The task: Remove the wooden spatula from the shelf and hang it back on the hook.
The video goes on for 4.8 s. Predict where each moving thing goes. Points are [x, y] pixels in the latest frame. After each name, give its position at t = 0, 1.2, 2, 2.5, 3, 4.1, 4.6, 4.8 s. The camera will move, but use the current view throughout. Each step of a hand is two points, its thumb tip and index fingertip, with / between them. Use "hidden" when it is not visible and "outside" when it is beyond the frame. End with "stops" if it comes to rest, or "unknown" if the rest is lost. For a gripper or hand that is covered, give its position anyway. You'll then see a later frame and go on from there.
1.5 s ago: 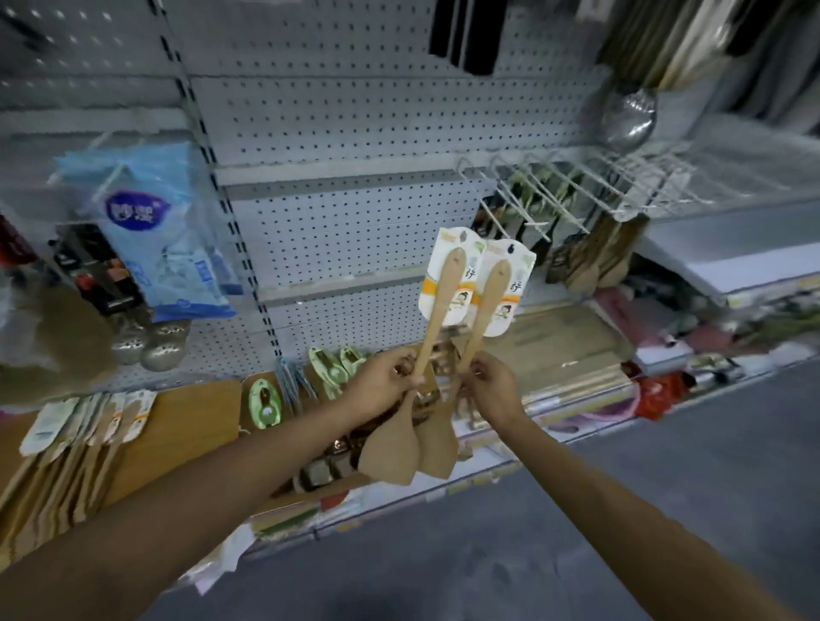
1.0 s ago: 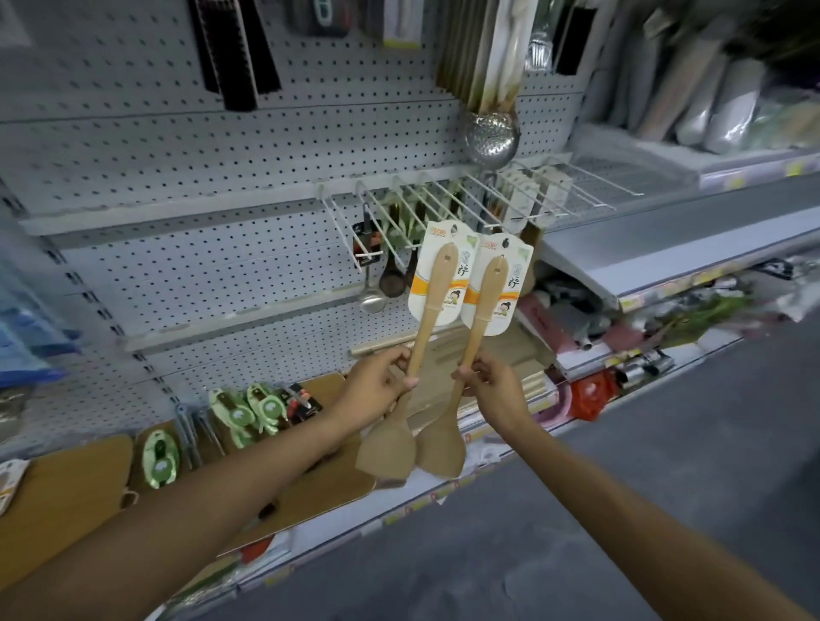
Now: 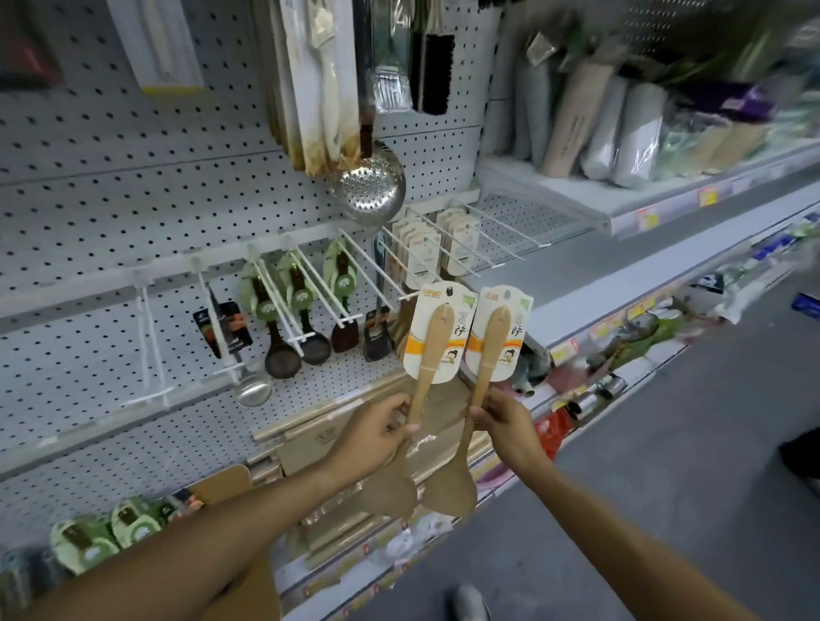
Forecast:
wooden spatula with card label: [418, 401] [467, 360] [475, 361] [479, 381] [478, 382] [449, 342] [426, 315] [416, 300]
wooden spatula with card label: [477, 401] [500, 354] [461, 291] [454, 288] stops
left hand: [420, 425]/[419, 420] [492, 361]/[490, 359] [496, 359]/[499, 356] [502, 380]/[504, 377] [499, 383]/[500, 379] [470, 344]/[468, 347] [448, 336]/[431, 320] [430, 339]/[420, 319]
right hand: [471, 410]/[467, 411] [516, 335]/[519, 345] [494, 308]/[490, 298] [500, 352]/[491, 346] [492, 342]/[484, 337] [456, 298]/[452, 290] [450, 304]/[446, 305] [452, 322]/[441, 309]

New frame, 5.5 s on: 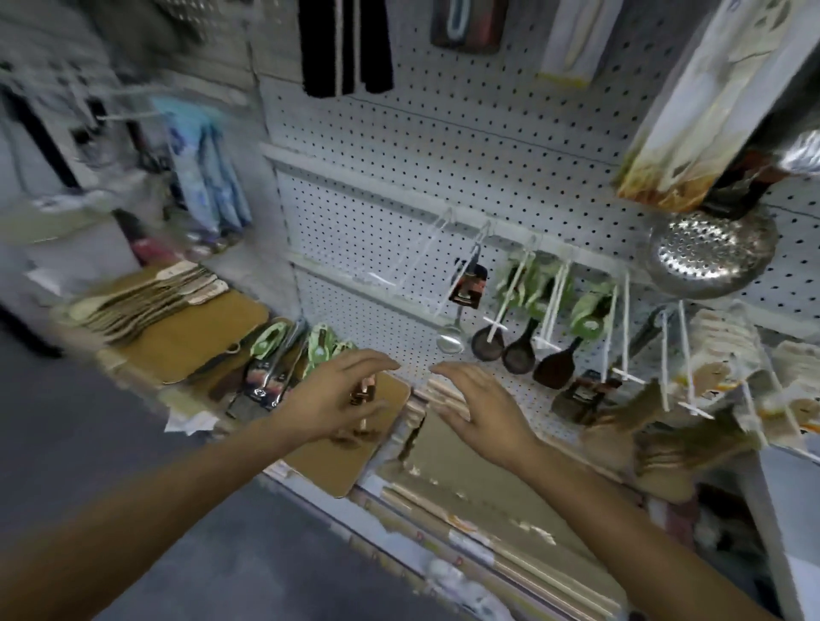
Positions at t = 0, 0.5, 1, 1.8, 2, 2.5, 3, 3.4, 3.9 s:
wooden spatula with card label: hidden hidden hidden [149, 293] [149, 293] [144, 296] [151, 301] [155, 309] [119, 313]
wooden spatula with card label: hidden hidden hidden [156, 299] [156, 299] [159, 304] [173, 306] [164, 310] [136, 323]
left hand: [387, 403]/[398, 364] [135, 368]/[154, 330] [59, 323]/[67, 294] [73, 285]/[79, 272] [93, 291]/[101, 278] [142, 301]/[148, 296] [151, 305]/[150, 307] [148, 315]/[157, 311] [123, 322]/[124, 316]
right hand: [434, 403]/[433, 367] [180, 368]/[189, 328] [100, 317]/[102, 288] [99, 287]/[108, 274] [105, 292]/[119, 283] [157, 308]/[157, 313] [167, 310]/[172, 315] [162, 313]/[161, 314] [144, 315]/[142, 313]

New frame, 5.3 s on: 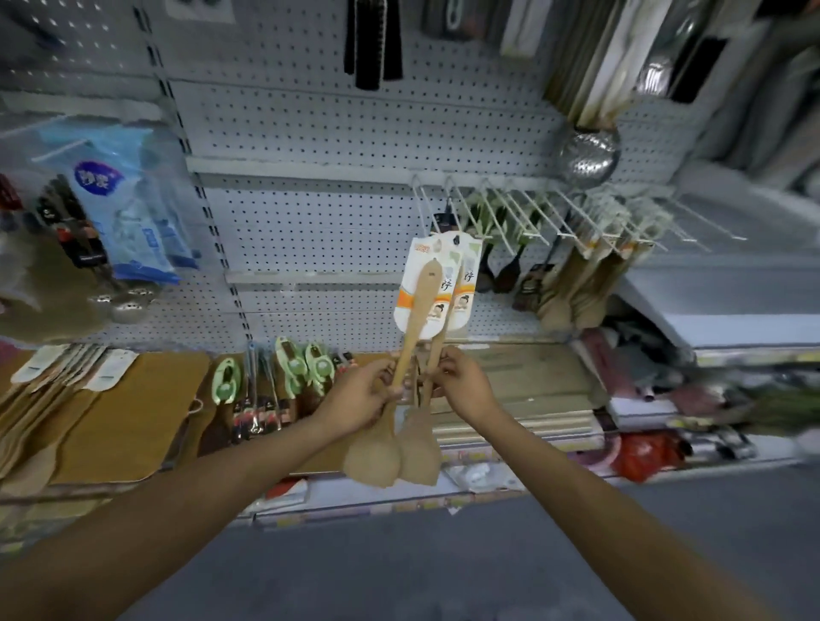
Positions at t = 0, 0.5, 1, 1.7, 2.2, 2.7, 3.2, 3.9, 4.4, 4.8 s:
wooden spatula with card label: [404, 362] [577, 342] [629, 323] [643, 305] [682, 296] [683, 301] [681, 312] [678, 309] [663, 302] [640, 291]
wooden spatula with card label: [432, 362] [593, 351] [634, 346] [660, 344] [653, 331] [629, 304] [620, 273] stops
left hand: [403, 390]/[404, 377] [578, 367]/[566, 359] [622, 344]/[622, 332] [635, 324]/[634, 315] [670, 318]/[663, 316] [664, 325]/[659, 323] [662, 339]/[660, 337] [661, 336]/[650, 341] [642, 338]/[637, 340] [614, 323]/[613, 324]
right hand: [425, 375]/[424, 367] [603, 363]/[608, 361] [651, 335]/[648, 342] [678, 324]/[678, 332] [675, 310]/[674, 316] [659, 286]/[649, 294] [668, 331]/[660, 312] [655, 303]/[645, 299] [642, 292]/[636, 288] [623, 275]/[620, 271]

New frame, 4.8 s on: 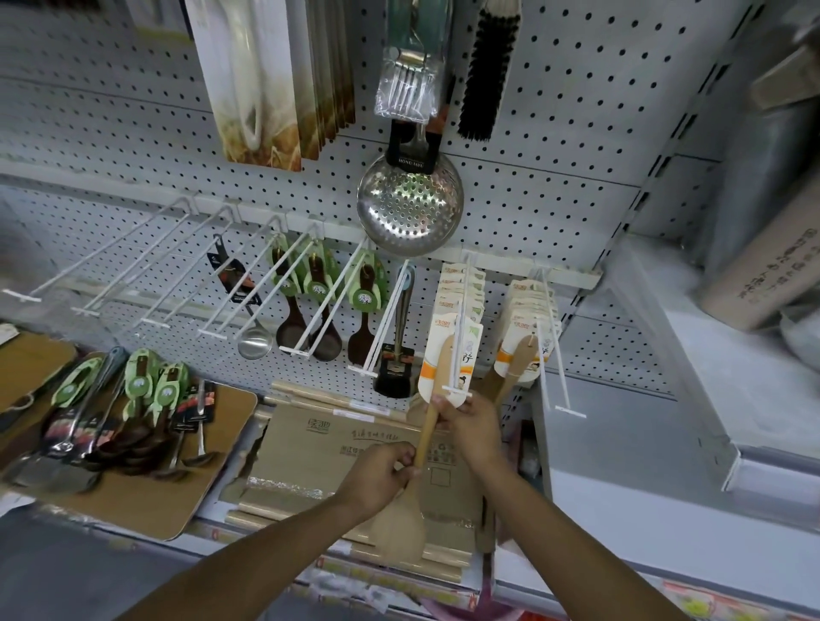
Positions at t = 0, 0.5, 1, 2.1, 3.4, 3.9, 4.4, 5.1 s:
wooden spatula with card label: [424, 442] [433, 394] [444, 366] stops
left hand: [416, 470]/[415, 471] [411, 444]/[410, 408] [234, 460]/[247, 430] outside outside unknown
right hand: [435, 402]/[436, 394] [430, 398]/[441, 389] [294, 448]/[282, 424] outside outside unknown

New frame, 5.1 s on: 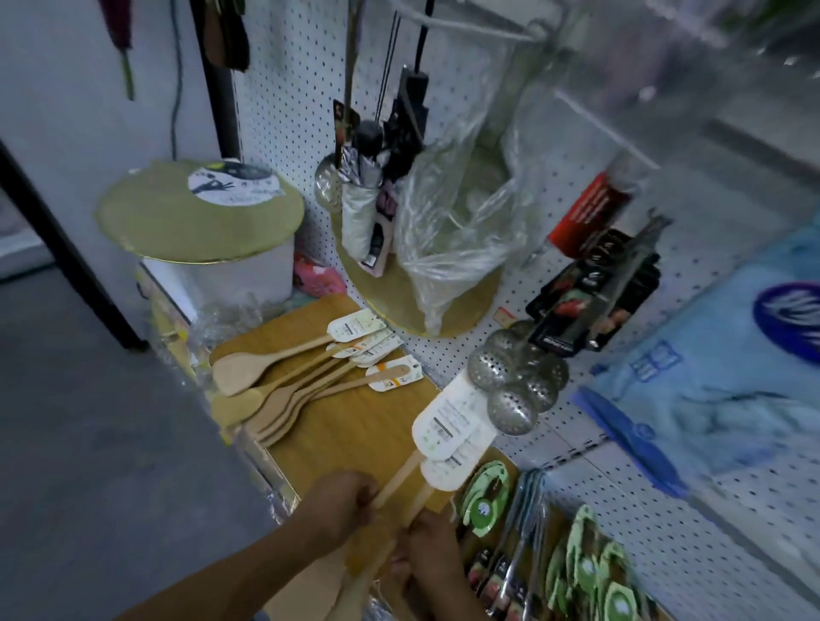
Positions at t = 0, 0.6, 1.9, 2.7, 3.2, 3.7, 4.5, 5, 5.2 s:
wooden spatula with card label: [384, 494] outside hidden hidden hidden hidden hidden hidden hidden
wooden spatula with card label: [404, 522] outside hidden hidden hidden hidden hidden hidden outside
left hand: [369, 514]/[358, 509] outside unknown
right hand: [391, 524]/[384, 527] outside unknown

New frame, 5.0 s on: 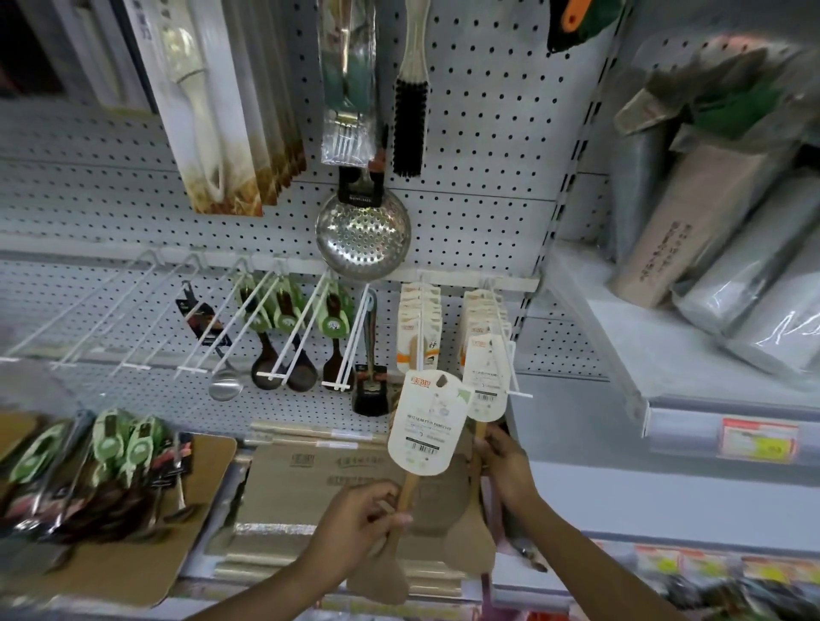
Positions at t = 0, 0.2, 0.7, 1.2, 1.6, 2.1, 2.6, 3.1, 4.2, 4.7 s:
wooden spatula with card label: [407, 490] [403, 496] [397, 512] [399, 507] [397, 496] [404, 449] [399, 401] [368, 397] hidden hidden
wooden spatula with card label: [478, 451] [475, 429] [470, 397] [470, 397] [470, 397] [470, 397] [470, 397] [470, 397] hidden hidden
left hand: [410, 517]/[409, 517] [408, 524]/[405, 519] [401, 543]/[401, 538] [406, 541]/[402, 537] [399, 545]/[396, 541] [403, 488]/[401, 487] [374, 464]/[374, 435] [161, 497]/[174, 461] outside outside
right hand: [475, 438]/[470, 437] [473, 427]/[469, 429] [405, 520]/[405, 477] [401, 468]/[396, 460] [402, 456]/[397, 446] [407, 408]/[407, 399] [403, 416]/[407, 408] [231, 473]/[219, 445] outside outside

